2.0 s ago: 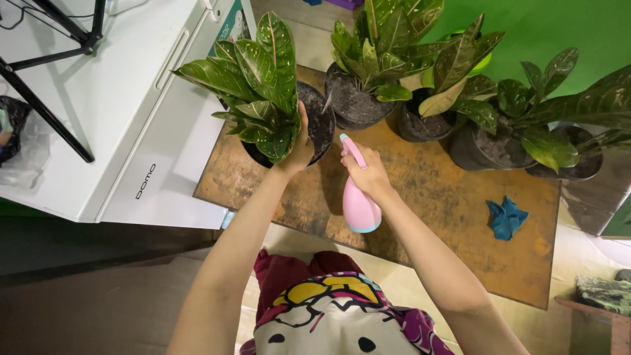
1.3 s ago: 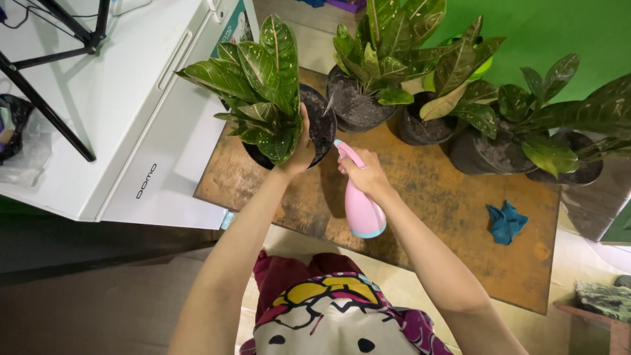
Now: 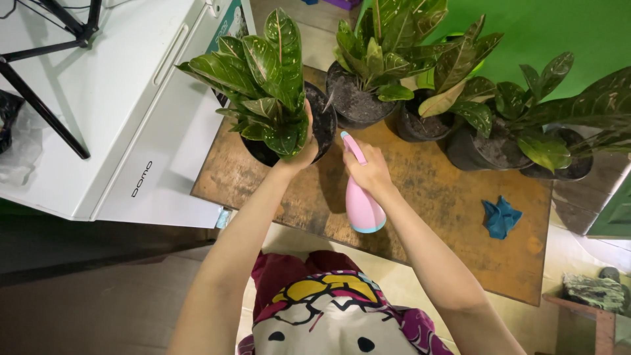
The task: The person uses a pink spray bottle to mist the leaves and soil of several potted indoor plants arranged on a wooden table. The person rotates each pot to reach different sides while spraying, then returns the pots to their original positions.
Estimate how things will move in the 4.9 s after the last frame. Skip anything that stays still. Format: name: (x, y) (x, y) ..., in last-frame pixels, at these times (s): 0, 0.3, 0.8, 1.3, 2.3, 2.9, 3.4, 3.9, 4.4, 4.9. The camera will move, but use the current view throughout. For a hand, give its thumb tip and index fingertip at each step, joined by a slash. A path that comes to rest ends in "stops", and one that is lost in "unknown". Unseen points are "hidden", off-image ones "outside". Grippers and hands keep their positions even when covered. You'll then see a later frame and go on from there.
pink spray bottle: (363, 195) (364, 197) (368, 202) (369, 201) (340, 209) (320, 212) (328, 210) (328, 208) (329, 211) (339, 203)
speckled-leaf plant in black pot: (278, 108) (279, 107) (282, 107) (284, 108) (292, 104) (307, 108) (308, 108) (311, 109) (312, 109) (301, 104)
left hand: (306, 133)/(309, 100) (311, 132)/(310, 96) (321, 130)/(311, 98) (322, 133)/(314, 102) (244, 118)/(239, 129) (264, 131)/(273, 143) (272, 136)/(273, 138) (275, 138)/(277, 139) (274, 136)/(276, 137) (266, 134)/(263, 142)
right hand: (345, 156)/(344, 155) (347, 157)/(349, 157) (350, 158)/(349, 162) (353, 156)/(353, 158) (337, 161)/(336, 171) (328, 166)/(329, 174) (335, 166)/(337, 170) (338, 163)/(340, 168) (336, 164)/(336, 169) (323, 155)/(324, 159)

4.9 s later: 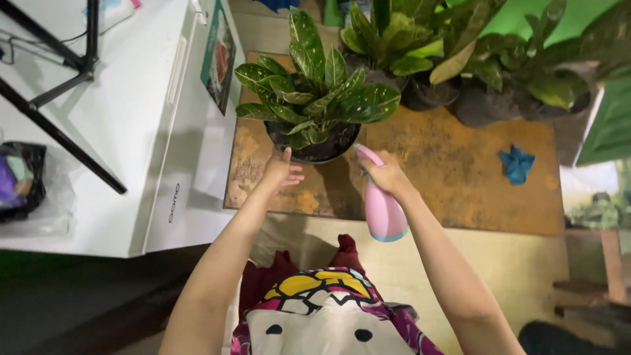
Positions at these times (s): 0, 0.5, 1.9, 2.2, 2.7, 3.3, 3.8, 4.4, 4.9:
pink spray bottle: (383, 204) (392, 193) (393, 197) (380, 197) (374, 213) (423, 230) (434, 240) (420, 244) (450, 246)
speckled-leaf plant in black pot: (314, 110) (304, 112) (308, 120) (303, 120) (328, 133) (410, 136) (430, 139) (434, 139) (424, 136)
left hand: (286, 148)/(282, 155) (293, 157)/(272, 156) (296, 168)/(275, 148) (280, 157)/(267, 139) (292, 163)/(277, 144) (365, 163)/(350, 143) (389, 164)/(373, 145) (392, 164)/(375, 151) (380, 161)/(363, 151)
right hand: (358, 162)/(357, 164) (357, 167)/(355, 170) (353, 175)/(356, 181) (344, 174)/(342, 182) (343, 180)/(343, 178) (404, 198)/(406, 183) (427, 204)/(427, 198) (422, 207)/(421, 209) (434, 206)/(432, 206)

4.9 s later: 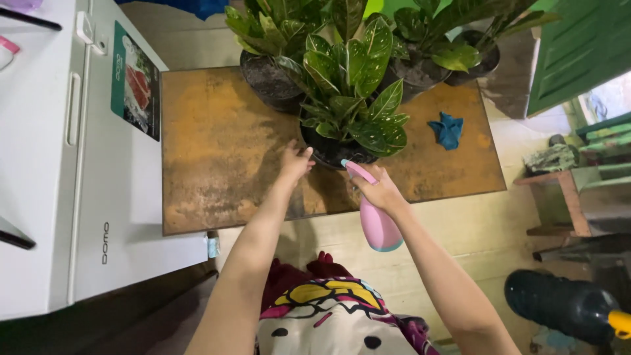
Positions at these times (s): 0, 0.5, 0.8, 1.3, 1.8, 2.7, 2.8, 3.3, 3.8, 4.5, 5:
pink spray bottle: (377, 215) (391, 208) (396, 209) (404, 211) (409, 213) (409, 211) (409, 211) (399, 212) (379, 213) (363, 215) (367, 229)
speckled-leaf plant in black pot: (345, 114) (340, 111) (342, 113) (345, 115) (345, 114) (344, 112) (344, 111) (348, 106) (357, 112) (362, 111) (349, 115)
left hand: (309, 148)/(292, 143) (304, 147)/(291, 141) (306, 148)/(293, 143) (308, 150)/(296, 144) (309, 149)/(295, 143) (308, 146)/(295, 142) (308, 146)/(295, 141) (312, 143)/(298, 140) (307, 127)/(296, 125) (312, 131)/(310, 133) (328, 162)/(327, 162)
right hand: (353, 180)/(353, 181) (363, 180)/(358, 178) (369, 181)/(364, 182) (374, 184)/(371, 189) (377, 185)/(377, 191) (384, 178)/(383, 181) (383, 179)/(382, 182) (373, 180)/(373, 182) (362, 176)/(361, 171) (352, 180)/(352, 180) (353, 191)/(355, 198)

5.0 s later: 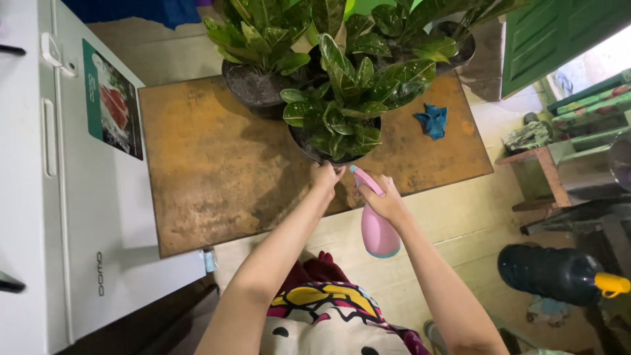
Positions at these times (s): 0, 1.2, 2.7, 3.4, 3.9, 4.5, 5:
pink spray bottle: (378, 222) (373, 224) (367, 216) (366, 211) (367, 211) (377, 220) (384, 220)
left hand: (324, 159)/(323, 159) (299, 142)/(287, 130) stops
right hand: (359, 187)/(362, 193) (353, 189)/(353, 190) (349, 179)/(351, 181) (349, 175)/(351, 181) (349, 177)/(351, 180) (353, 184)/(353, 187) (358, 185)/(357, 188)

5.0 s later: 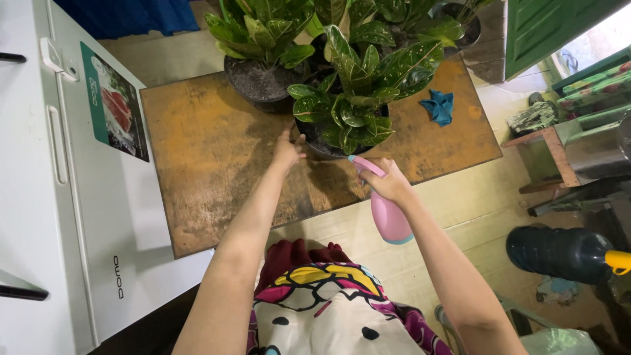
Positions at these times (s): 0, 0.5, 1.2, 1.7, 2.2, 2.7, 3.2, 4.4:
left hand: (302, 138)/(292, 125) (302, 140)/(288, 129) (306, 137)/(294, 130) (310, 144)/(307, 146) (324, 153)/(314, 157) (328, 154)/(334, 152) (327, 121)/(356, 109) (324, 125)/(351, 112)
right hand: (361, 175)/(360, 179) (362, 178)/(362, 180) (366, 180)/(367, 183) (364, 180)/(367, 180) (374, 178)/(380, 182) (376, 178)/(382, 180) (376, 186)/(382, 191) (372, 185)/(371, 191)

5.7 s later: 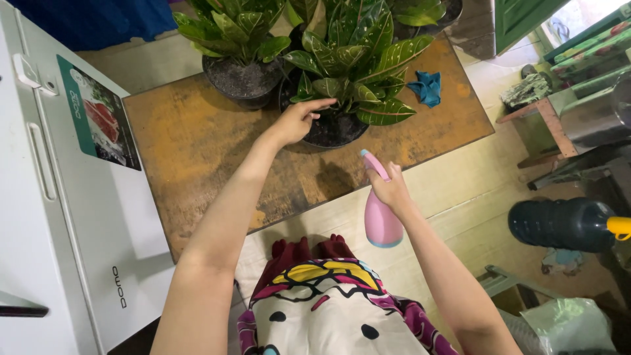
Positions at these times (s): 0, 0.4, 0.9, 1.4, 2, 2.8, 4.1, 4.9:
pink spray bottle: (382, 209) (382, 206) (388, 209) (389, 211) (388, 206) (391, 205) (404, 202) (395, 205)
left hand: (309, 116)/(337, 99) (312, 115)/(338, 98) (315, 113)/(342, 97) (315, 113)/(341, 96) (315, 113)/(341, 97) (332, 138)/(344, 133) (348, 117)/(364, 101) (349, 114)/(368, 100)
right hand: (367, 172)/(365, 177) (373, 167)/(371, 171) (376, 169)/(371, 177) (375, 168)/(370, 179) (375, 167)/(370, 174) (380, 167)/(376, 172) (387, 162)/(384, 167) (374, 167)/(374, 165)

